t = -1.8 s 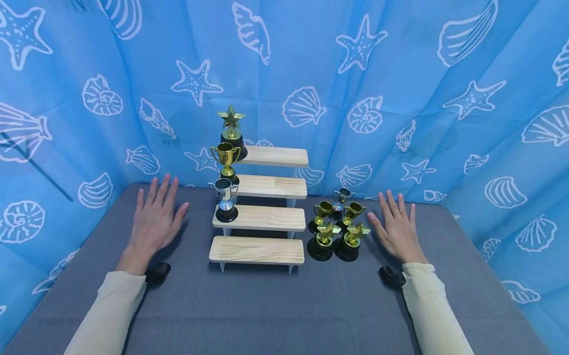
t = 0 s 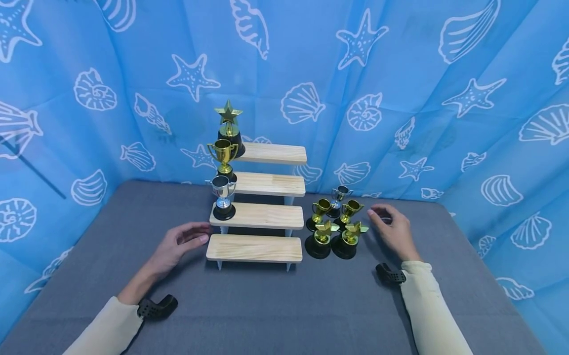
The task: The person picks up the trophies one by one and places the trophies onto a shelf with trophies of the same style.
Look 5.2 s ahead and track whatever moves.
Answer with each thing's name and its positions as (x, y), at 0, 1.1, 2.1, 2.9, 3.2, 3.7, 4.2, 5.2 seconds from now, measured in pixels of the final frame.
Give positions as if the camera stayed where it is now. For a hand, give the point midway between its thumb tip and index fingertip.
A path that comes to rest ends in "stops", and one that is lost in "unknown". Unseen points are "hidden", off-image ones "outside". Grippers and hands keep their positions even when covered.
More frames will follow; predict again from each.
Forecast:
gold star trophy with black base: (349, 239) (349, 239) (349, 239) (349, 238) (350, 238) (349, 238) (351, 235) (365, 220)
left hand: (214, 230) (218, 247) (217, 246) unknown
right hand: (376, 209) (370, 213) (355, 235) (354, 241) (354, 243) (354, 244) (357, 242) (365, 221)

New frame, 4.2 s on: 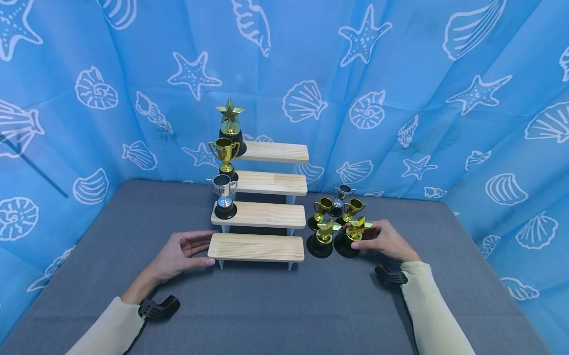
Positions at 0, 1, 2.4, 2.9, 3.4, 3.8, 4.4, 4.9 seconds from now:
gold star trophy with black base: (353, 235) (368, 220) (358, 191) (345, 171) (327, 156) (317, 146) (300, 133) (289, 130)
right hand: (359, 241) (368, 220) (359, 192) (344, 171) (327, 156) (316, 147) (301, 135) (290, 132)

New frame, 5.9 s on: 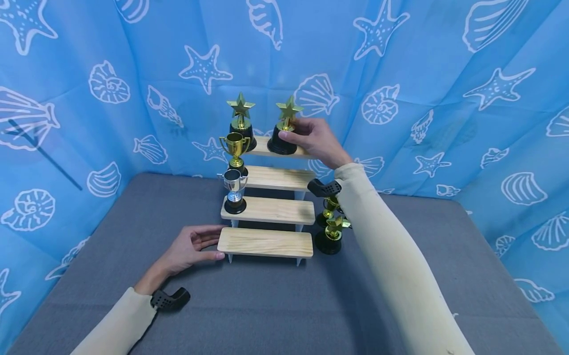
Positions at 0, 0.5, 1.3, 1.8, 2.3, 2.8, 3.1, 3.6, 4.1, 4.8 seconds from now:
gold star trophy with black base: (285, 125) (281, 125) (275, 124) stops
right hand: (286, 130) (280, 131) (274, 129) (274, 130) (273, 129) (274, 128) (279, 125) (284, 124) (297, 130) (318, 147)

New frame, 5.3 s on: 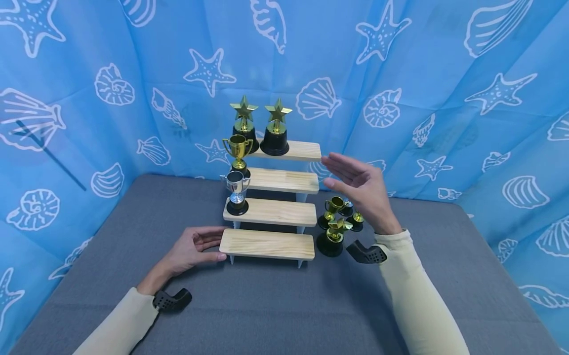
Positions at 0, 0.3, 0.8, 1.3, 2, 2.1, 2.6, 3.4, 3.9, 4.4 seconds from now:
right hand: (333, 168) (339, 180) (349, 200) (347, 215) (337, 227) (337, 227) (337, 235) stops

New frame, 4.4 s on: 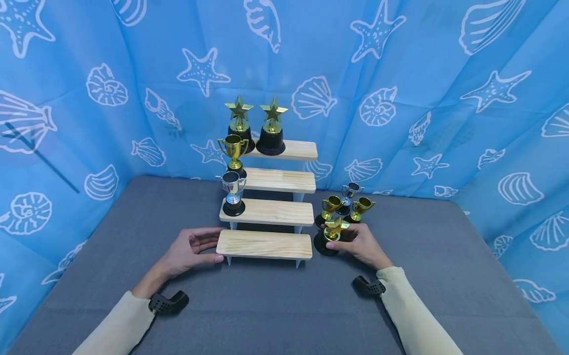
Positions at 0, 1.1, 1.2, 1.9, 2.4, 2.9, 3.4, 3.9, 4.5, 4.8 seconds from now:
gold star trophy with black base: (332, 235) (337, 226) (338, 225) (343, 221) (346, 217) (346, 214) (347, 202) (346, 185) (338, 165) (333, 156)
right hand: (332, 237) (339, 228) (339, 226) (341, 220) (345, 216) (346, 214) (345, 200) (344, 184) (335, 165) (331, 155)

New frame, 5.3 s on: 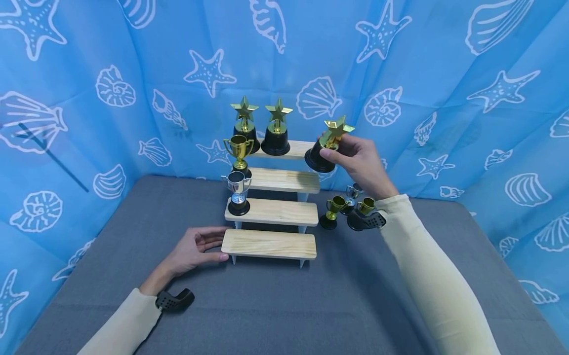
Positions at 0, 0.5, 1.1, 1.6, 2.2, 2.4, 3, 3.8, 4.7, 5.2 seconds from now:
gold star trophy with black base: (329, 143) (320, 136) (314, 134) (312, 133) stops
right hand: (327, 145) (319, 140) (313, 137) (311, 136) (309, 134) (309, 134) (307, 134) (308, 133) (325, 134) (341, 149)

